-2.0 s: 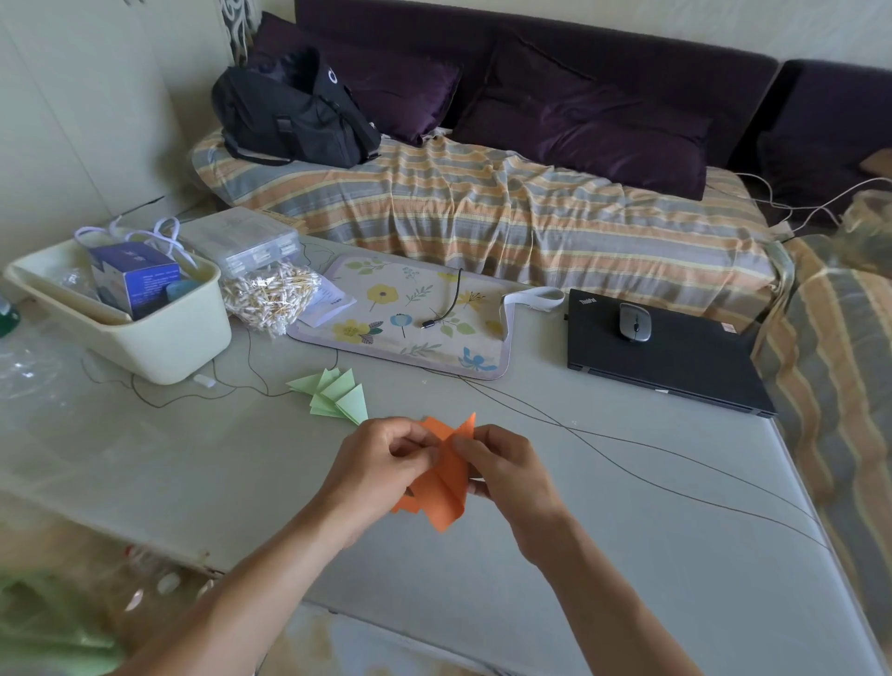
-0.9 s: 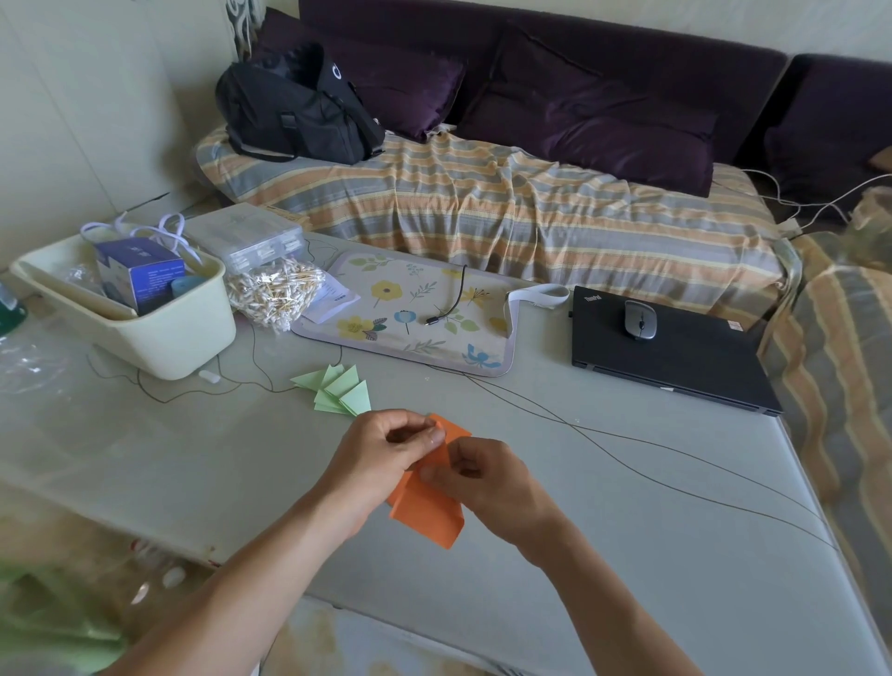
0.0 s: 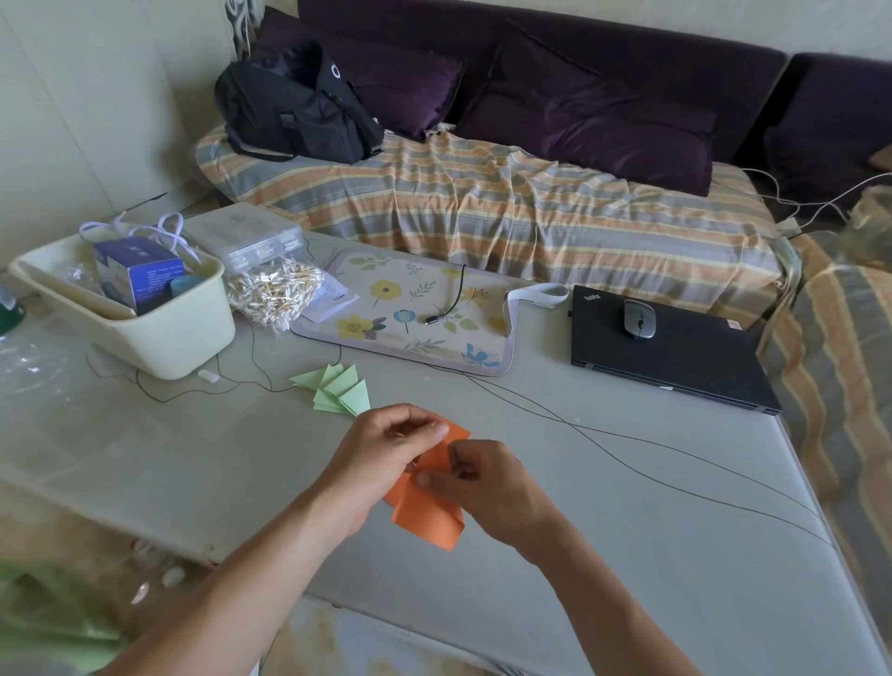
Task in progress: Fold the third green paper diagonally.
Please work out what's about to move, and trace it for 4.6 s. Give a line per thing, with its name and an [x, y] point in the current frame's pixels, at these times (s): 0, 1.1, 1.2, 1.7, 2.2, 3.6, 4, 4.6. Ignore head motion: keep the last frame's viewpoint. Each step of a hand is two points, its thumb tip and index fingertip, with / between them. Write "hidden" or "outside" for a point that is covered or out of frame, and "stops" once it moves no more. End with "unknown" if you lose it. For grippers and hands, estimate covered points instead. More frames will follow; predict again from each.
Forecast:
folded orange paper sheet: [429, 496] [445, 466] [445, 467] [446, 465] [443, 462] [430, 446] [446, 466] [454, 444]
left hand: [444, 425]/[445, 429] [436, 436]/[450, 424] [438, 436]/[452, 425] [443, 433]/[451, 423] [440, 428]/[448, 419] [419, 423]/[419, 410] [427, 469]/[420, 455] [422, 468]/[423, 463]
right hand: [421, 477]/[448, 490] [453, 432]/[446, 449] [457, 433]/[447, 444] [480, 418]/[468, 426] [469, 421]/[457, 433] [441, 453]/[439, 467] [467, 446]/[457, 452] [459, 441]/[480, 429]

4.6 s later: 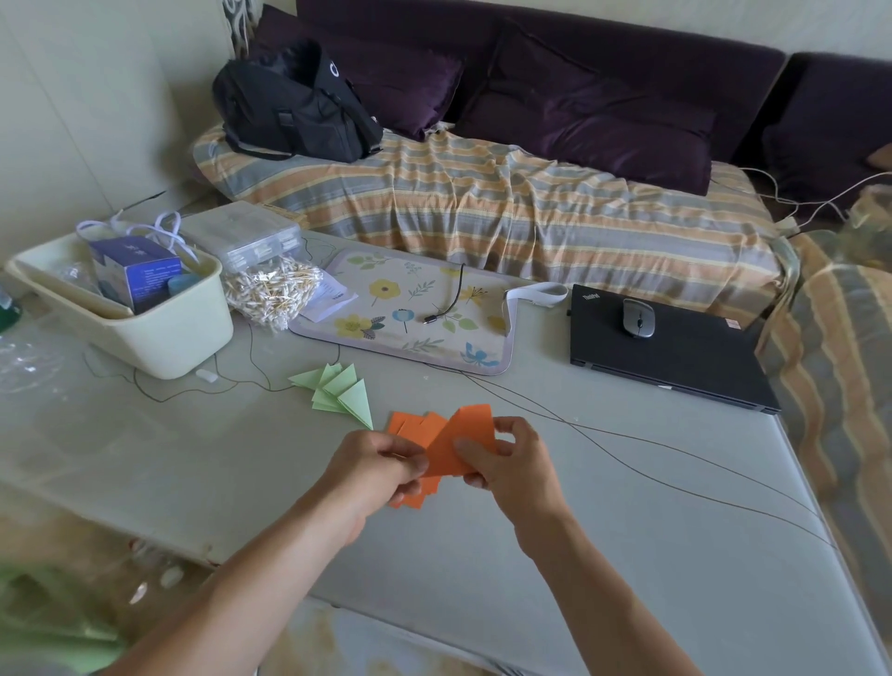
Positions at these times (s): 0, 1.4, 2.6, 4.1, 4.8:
folded orange paper sheet: [453, 443] [442, 452] [448, 468] [428, 467] [441, 474]
left hand: [421, 468]/[422, 463] [418, 399]/[432, 426] [435, 444]/[431, 434] [408, 417]/[413, 422] [438, 439]/[439, 436]
right hand: [458, 441]/[479, 429] [474, 446]/[450, 432] [453, 439]/[448, 455] [452, 451]/[448, 466] [451, 451]/[448, 459]

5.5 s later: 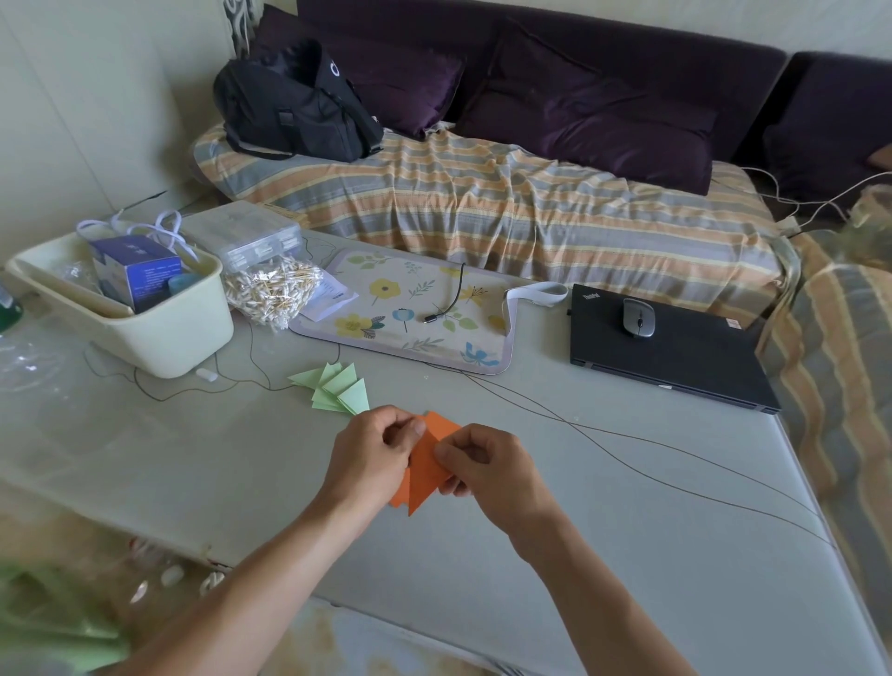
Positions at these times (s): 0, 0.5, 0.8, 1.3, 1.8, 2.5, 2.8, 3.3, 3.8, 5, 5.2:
folded orange paper sheet: [425, 467] [437, 461] [433, 460] [431, 450] [432, 468] [441, 489] [436, 485] [441, 489] [444, 480] stops
left hand: [420, 420]/[425, 427] [438, 465]/[443, 443] [425, 467]/[439, 426] [436, 448]/[425, 436] [426, 449]/[418, 437] [430, 451]/[433, 459] [413, 448]/[423, 457] [426, 461]/[434, 457] [415, 447]/[417, 455] [409, 458]/[421, 468] [420, 456]/[428, 467]
right hand: [444, 451]/[441, 465] [456, 447]/[451, 459] [465, 450]/[448, 449] [448, 428]/[437, 460] [450, 454]/[444, 470] [460, 458]/[459, 455] [437, 449]/[441, 464] [455, 457]/[444, 453] [466, 455]/[458, 463] [449, 456]/[448, 466] [457, 454]/[454, 465]

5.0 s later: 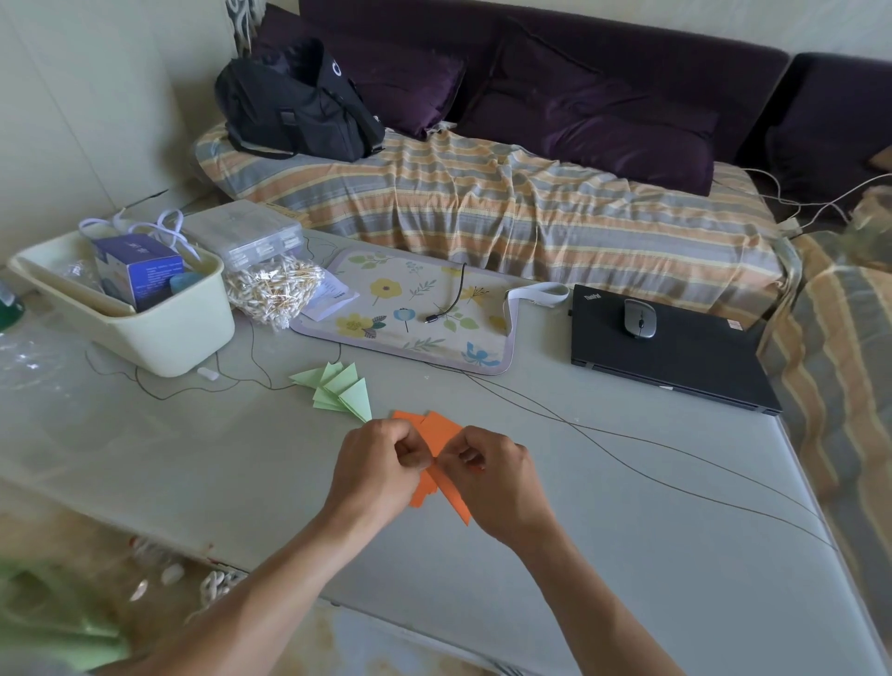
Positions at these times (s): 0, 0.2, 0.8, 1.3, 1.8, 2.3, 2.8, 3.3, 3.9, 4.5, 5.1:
folded orange paper sheet: [449, 485] [450, 485] [444, 482] [448, 477] [450, 473] [436, 466] [445, 479] [443, 477] [441, 474] stops
left hand: [410, 458]/[422, 468] [421, 456]/[429, 466] [413, 454]/[423, 461] [405, 453]/[418, 461] [404, 451]/[433, 453] [412, 440]/[430, 444] [423, 455]/[431, 467] [422, 445]/[429, 458] stops
right hand: [450, 456]/[449, 466] [458, 454]/[455, 465] [455, 451]/[452, 462] [471, 453]/[464, 462] [478, 458]/[466, 459] [439, 455]/[437, 460] [448, 462]/[447, 472] [454, 456]/[449, 468] [457, 453]/[452, 465] [459, 449]/[455, 461] [451, 452]/[447, 464]

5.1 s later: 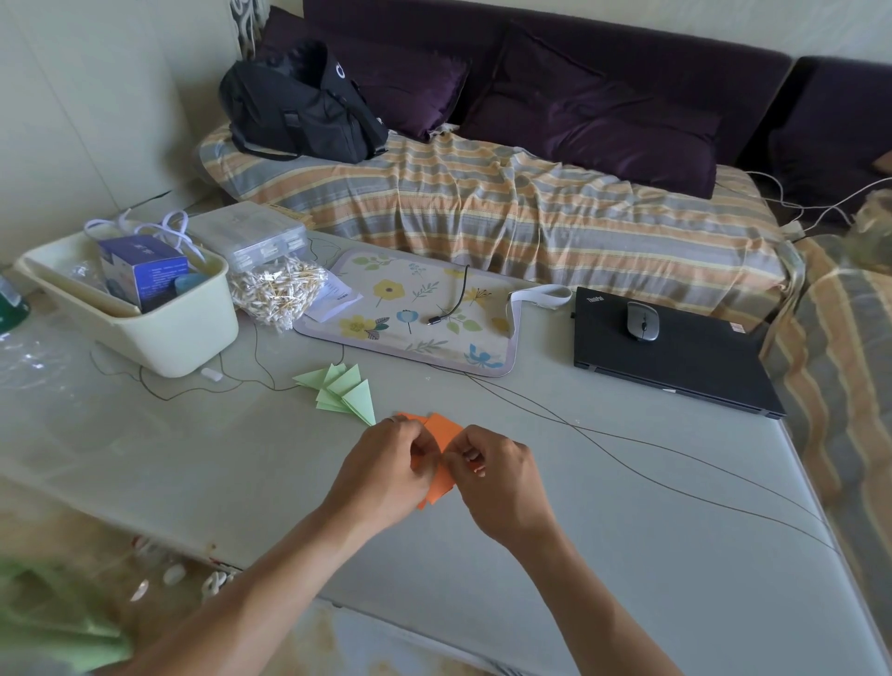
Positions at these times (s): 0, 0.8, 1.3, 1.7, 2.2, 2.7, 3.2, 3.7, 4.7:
folded orange paper sheet: [439, 475] [440, 467] [442, 466] [436, 459] [441, 479] [440, 473] [452, 479] [448, 476] [438, 453]
left hand: [429, 449]/[432, 464] [424, 448]/[429, 462] [423, 445]/[426, 458] [416, 441]/[422, 453] [430, 465]/[433, 469] [421, 431]/[428, 432] [420, 458]/[422, 468] [428, 455]/[432, 465] [399, 452]/[412, 468]
right hand: [454, 454]/[451, 466] [461, 453]/[457, 462] [471, 453]/[463, 463] [479, 458]/[455, 460] [461, 455]/[461, 468] [455, 457]/[455, 470] [462, 457]/[457, 466] stops

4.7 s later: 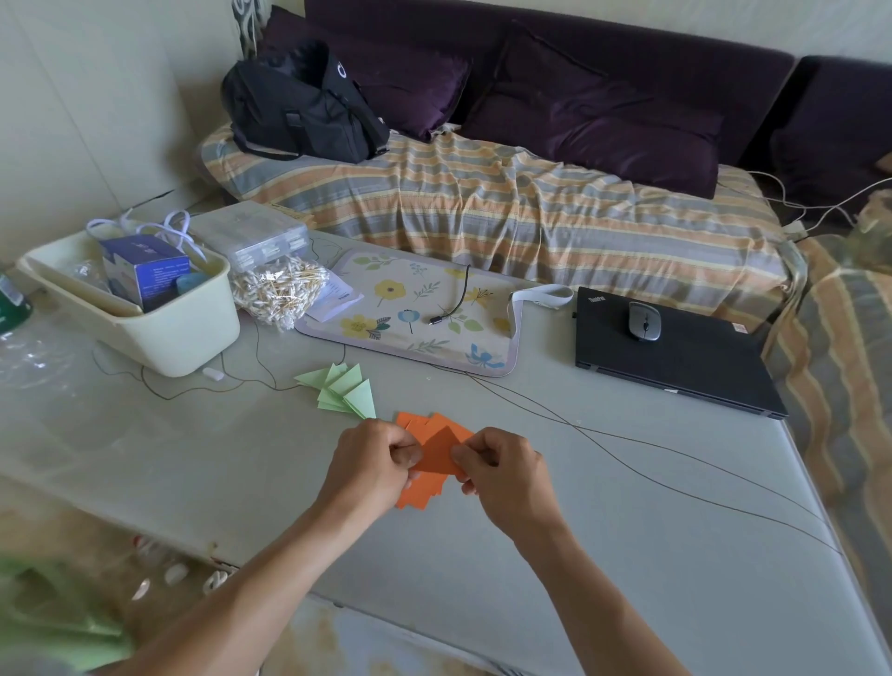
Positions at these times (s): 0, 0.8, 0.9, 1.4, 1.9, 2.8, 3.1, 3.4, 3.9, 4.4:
folded orange paper sheet: [439, 453] [445, 445] [446, 446] [438, 452] [430, 466] [441, 461] [434, 490] [435, 497] [436, 488] [429, 476]
left hand: [400, 452]/[413, 468] [428, 465]/[421, 480] [426, 466]/[419, 480] [420, 464]/[419, 478] [428, 445]/[427, 451] [448, 494]/[447, 491] [431, 441]/[437, 443] [421, 448]/[432, 456] [429, 435]/[437, 444] [427, 434]/[429, 446]
right hand: [462, 451]/[462, 466] [446, 459]/[453, 461] [444, 464]/[451, 457] [470, 455]/[459, 452] [453, 462]/[448, 475] [461, 452]/[464, 445] [454, 473]/[441, 470] [447, 462]/[442, 468] [451, 453]/[452, 464] [451, 455]/[451, 467]

